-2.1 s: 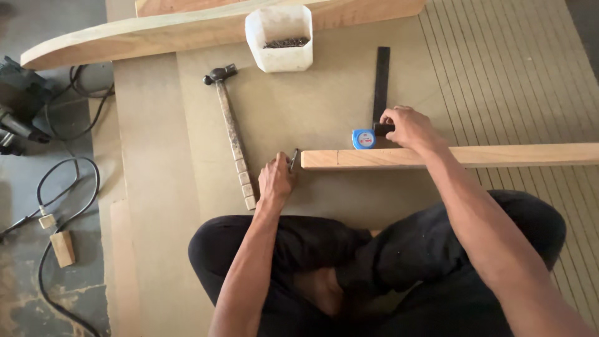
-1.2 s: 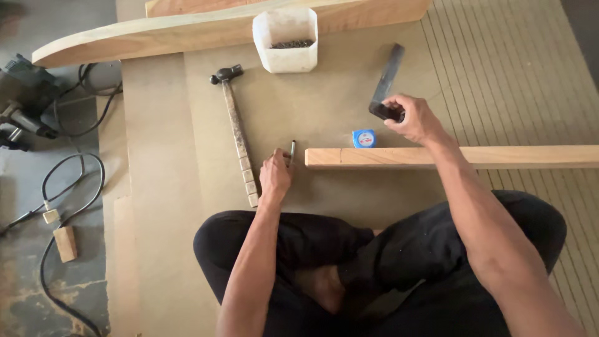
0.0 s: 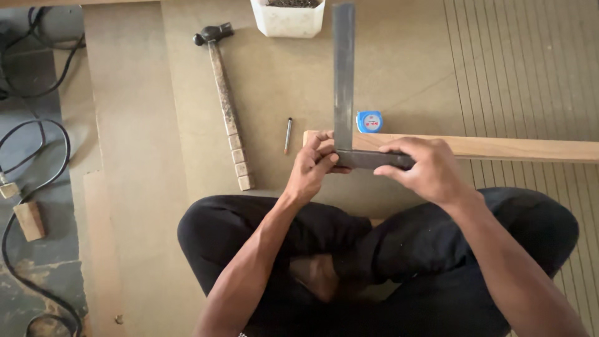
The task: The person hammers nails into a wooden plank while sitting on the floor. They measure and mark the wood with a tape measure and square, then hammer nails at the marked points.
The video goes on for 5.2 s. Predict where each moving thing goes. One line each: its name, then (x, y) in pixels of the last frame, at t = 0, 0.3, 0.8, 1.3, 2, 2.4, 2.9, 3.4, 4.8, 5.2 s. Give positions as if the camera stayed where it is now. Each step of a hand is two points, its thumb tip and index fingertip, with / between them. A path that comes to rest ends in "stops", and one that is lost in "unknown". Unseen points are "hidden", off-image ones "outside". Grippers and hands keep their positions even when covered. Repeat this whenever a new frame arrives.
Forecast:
black metal try square: (343, 103) (316, 102) (301, 123) (323, 140) (341, 133) (342, 135) (341, 135) (340, 136) (342, 115) (342, 117)
left hand: (335, 156)/(338, 136) (330, 158)/(329, 138) (339, 167)/(334, 143) (353, 173)/(353, 167) (355, 182)/(355, 173) (356, 187)/(356, 178) (357, 177)/(347, 181) (352, 170)/(349, 185) (364, 182)/(352, 143) (351, 170)/(343, 138)
right hand: (377, 173)/(384, 147) (400, 158)/(402, 143) (404, 155)/(403, 131) (384, 199)/(378, 168) (359, 230)/(353, 202) (360, 233)/(352, 210) (361, 227)/(350, 201) (359, 216)/(344, 187) (360, 171)/(360, 144) (370, 163)/(373, 135)

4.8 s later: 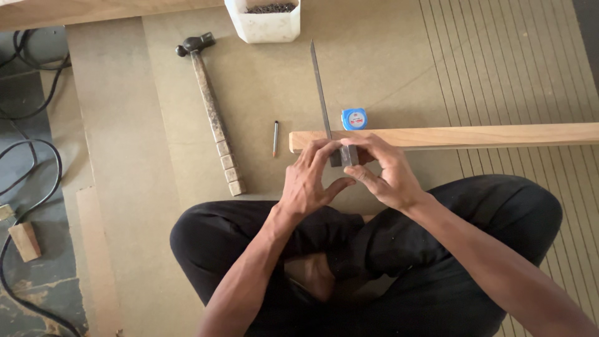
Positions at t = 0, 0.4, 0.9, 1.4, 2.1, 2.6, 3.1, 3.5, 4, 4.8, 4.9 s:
black metal try square: (325, 114) (325, 116) (317, 109) (320, 111) (313, 118) (310, 134) (320, 139) stops
left hand: (351, 180)/(337, 142) (339, 168)/(329, 137) (328, 169)/(318, 126) (328, 172)/(316, 127) (313, 155)/(310, 119) (323, 155)/(317, 132) (319, 148)/(314, 131) (318, 146)/(316, 132) (314, 148)/(308, 129) (304, 140)/(294, 140) (301, 140)/(288, 146)
right hand: (346, 168)/(345, 142) (355, 160)/(357, 132) (382, 131)/(391, 101) (385, 130)/(398, 101) (352, 143)/(355, 122) (347, 164)/(353, 133) (362, 147)/(353, 129) (359, 142)/(356, 123) (358, 147)/(353, 124) (338, 143)/(337, 134) (334, 143)/(336, 135)

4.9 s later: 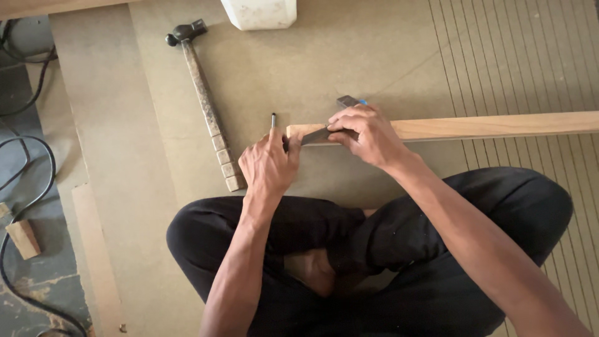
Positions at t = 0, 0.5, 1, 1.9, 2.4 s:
black metal try square: (316, 136) (318, 131) (318, 129) (320, 128) (324, 126)
left hand: (297, 134)/(284, 140) (290, 125)/(280, 122) (290, 122)/(281, 120) (305, 124)/(289, 117) (312, 138)/(298, 118)
right hand: (331, 137)/(332, 129) (330, 138)/(332, 122) stops

